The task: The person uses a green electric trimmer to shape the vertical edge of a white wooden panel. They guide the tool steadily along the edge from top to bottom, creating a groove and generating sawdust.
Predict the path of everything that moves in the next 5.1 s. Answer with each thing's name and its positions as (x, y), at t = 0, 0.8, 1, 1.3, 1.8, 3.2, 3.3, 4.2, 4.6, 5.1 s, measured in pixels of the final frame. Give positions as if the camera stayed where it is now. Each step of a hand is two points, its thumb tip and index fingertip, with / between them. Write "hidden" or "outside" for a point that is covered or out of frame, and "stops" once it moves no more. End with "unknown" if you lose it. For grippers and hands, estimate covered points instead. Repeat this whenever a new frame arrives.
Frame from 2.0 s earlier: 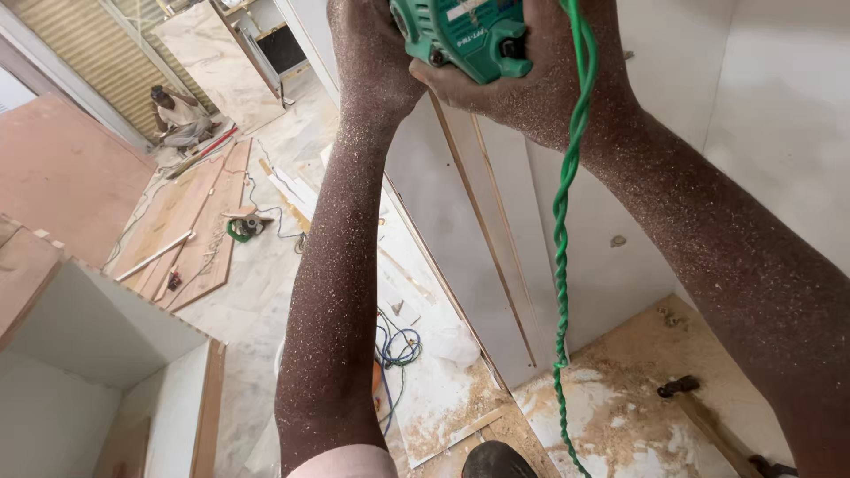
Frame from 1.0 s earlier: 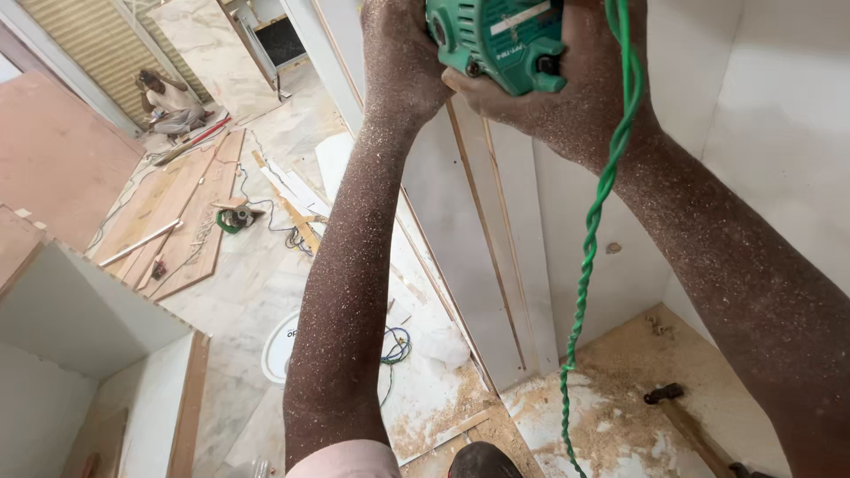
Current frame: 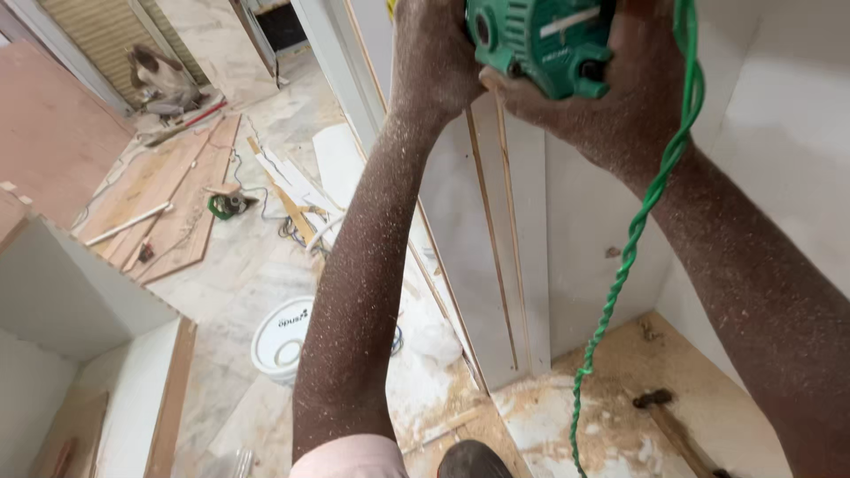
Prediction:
green electric trimmer: (534, 31) (533, 30) (534, 29) (540, 36) (548, 46) (536, 51) (513, 40) (200, 329) (193, 325) (258, 283)
right hand: (512, 100)/outside (488, 93)/outside (493, 94)/outside (504, 109)/outside (515, 113)/(578, 3) (490, 114)/(545, 4) (478, 118)/(525, 10) (192, 400)/(154, 390) (156, 433)/(145, 392) (250, 350)/(202, 306)

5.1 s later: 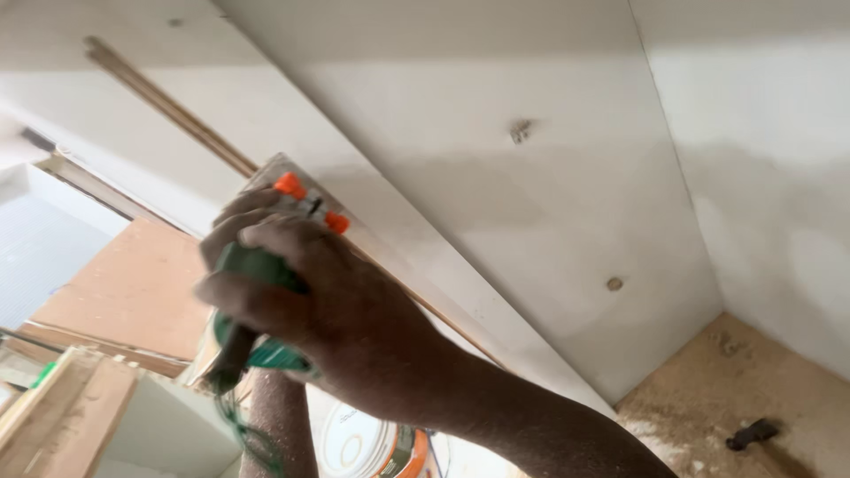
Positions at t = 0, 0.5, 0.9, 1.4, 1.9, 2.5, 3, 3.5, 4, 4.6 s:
green electric trimmer: (259, 276) (443, 204) (549, 142) (572, 116) (570, 120) (567, 125) (564, 131) (562, 137) (562, 143) (562, 150)
left hand: (321, 239)/(289, 210) (473, 196)/(438, 135) (552, 143)/(534, 70) (571, 122)/(560, 39) (567, 134)/(555, 46) (566, 132)/(554, 54) (561, 138)/(552, 61) (564, 142)/(551, 67) (565, 152)/(552, 75) (564, 152)/(552, 81)
right hand: (243, 346)/(212, 293) (423, 250)/(449, 169) (505, 196)/(576, 112) (527, 170)/(616, 79) (529, 179)/(608, 87) (528, 186)/(607, 95) (521, 185)/(601, 104) (519, 190)/(601, 109) (520, 194)/(603, 115) (520, 199)/(602, 123)

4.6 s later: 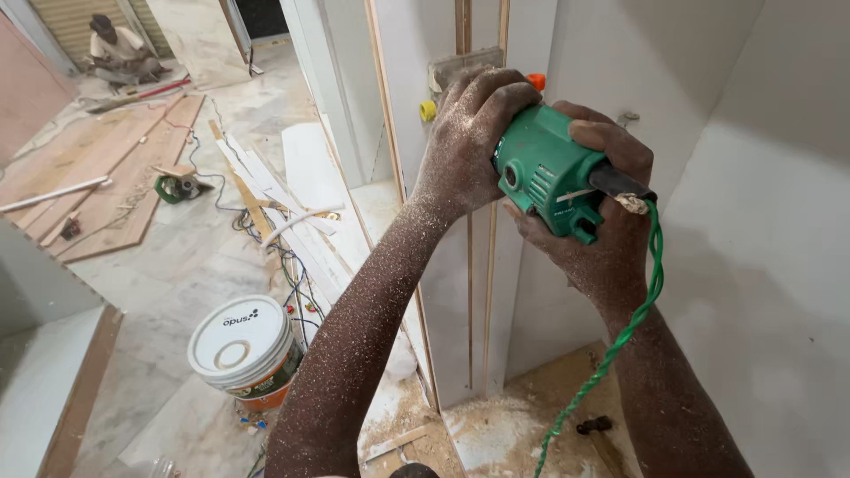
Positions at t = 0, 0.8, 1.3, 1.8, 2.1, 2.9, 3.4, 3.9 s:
green electric trimmer: (542, 161) (541, 175) (541, 180) (541, 187) (538, 187) (536, 190) stops
left hand: (545, 160)/(533, 90) (543, 169)/(528, 111) (542, 174)/(530, 118) (540, 182)/(530, 121) (539, 184)/(529, 123) (539, 186)/(530, 127) (540, 189)/(531, 131) (540, 192)/(532, 134)
right hand: (500, 208)/(580, 139) (496, 217)/(573, 162) (498, 223)/(575, 168) (499, 227)/(573, 173) (497, 230)/(566, 174) (498, 234)/(568, 178) stops

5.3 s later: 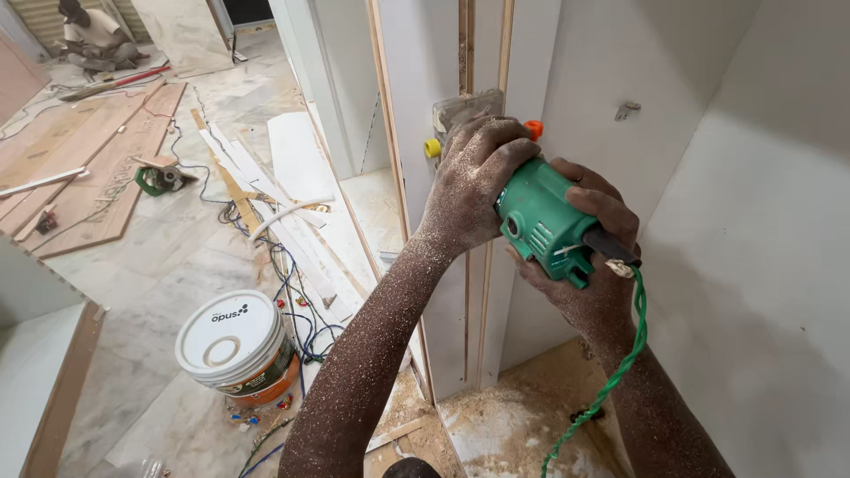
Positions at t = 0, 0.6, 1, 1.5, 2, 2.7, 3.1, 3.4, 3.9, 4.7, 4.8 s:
green electric trimmer: (538, 208) (534, 212) (525, 211) (527, 213) (524, 217) (523, 222) (524, 223) (523, 225) (522, 232) (522, 241) (522, 241)
left hand: (536, 203)/(534, 145) (533, 203)/(534, 150) (528, 200)/(528, 151) (528, 206)/(526, 157) (524, 212)/(526, 161) (527, 216)/(525, 164) (527, 217)/(525, 167) (527, 212)/(523, 169) (527, 223)/(523, 174) (524, 229)/(524, 183) (525, 230)/(524, 184)
right hand: (503, 253)/(572, 195) (502, 254)/(570, 200) (497, 256)/(562, 198) (496, 259)/(562, 203) (495, 263)/(556, 210) (494, 262)/(556, 215) (494, 266)/(556, 216) (495, 268)/(553, 218) (492, 273)/(552, 226) (495, 290)/(549, 236) (494, 289)/(549, 237)

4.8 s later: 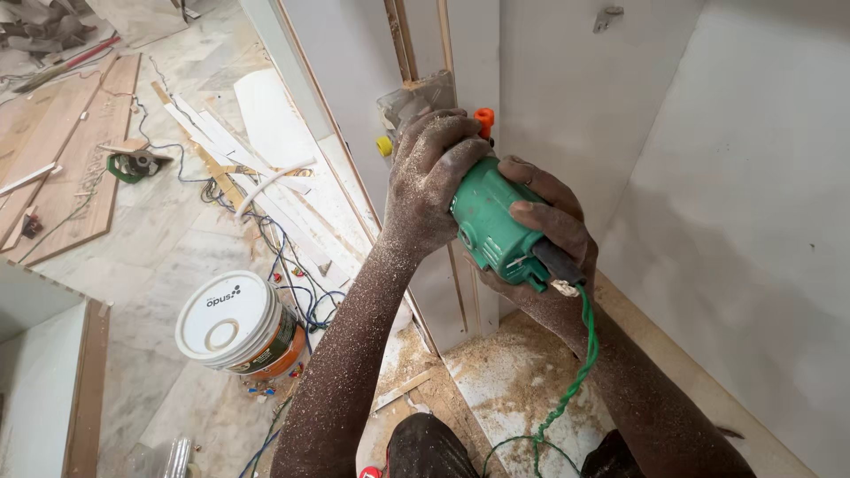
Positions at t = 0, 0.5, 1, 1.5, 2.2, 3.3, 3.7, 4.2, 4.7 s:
green electric trimmer: (490, 210) (490, 215) (492, 219) (493, 222) (494, 225) (514, 224) stops
left hand: (496, 191)/(486, 142) (495, 194)/(484, 147) (497, 199)/(487, 153) (494, 202)/(486, 160) (497, 202)/(487, 164) (516, 205)/(507, 161) (519, 209)/(508, 165) (517, 211)/(508, 169) (516, 218)/(509, 174)
right hand: (464, 268)/(514, 210) (468, 268)/(517, 215) (465, 270)/(515, 222) (466, 275)/(515, 225) (473, 274)/(512, 226) (480, 215)/(501, 161) (472, 217)/(492, 163) stops

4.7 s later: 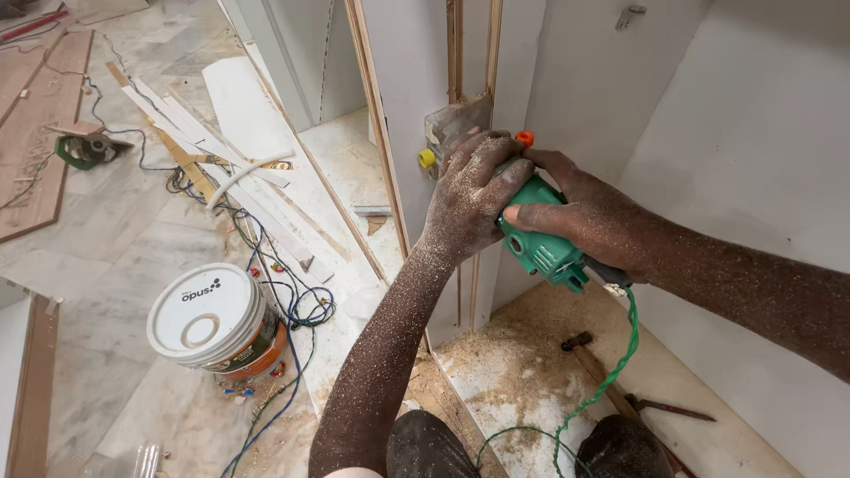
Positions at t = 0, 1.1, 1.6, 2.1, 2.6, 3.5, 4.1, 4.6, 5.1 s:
green electric trimmer: (533, 219) (530, 226) (531, 228) (532, 230) (533, 234) (532, 238) (530, 242) stops
left hand: (530, 209)/(530, 164) (527, 211)/(527, 170) (526, 212)/(527, 172) (525, 218)/(529, 178) (526, 221)/(530, 180) (526, 227)/(529, 186) (525, 231)/(527, 191) stops
right hand: (502, 209)/(514, 153) (503, 216)/(513, 160) (503, 217)/(513, 162) (502, 220)/(514, 162) (504, 225)/(514, 166) (502, 228)/(516, 172) (503, 230)/(516, 174) (501, 232)/(513, 178) (504, 239)/(517, 182)

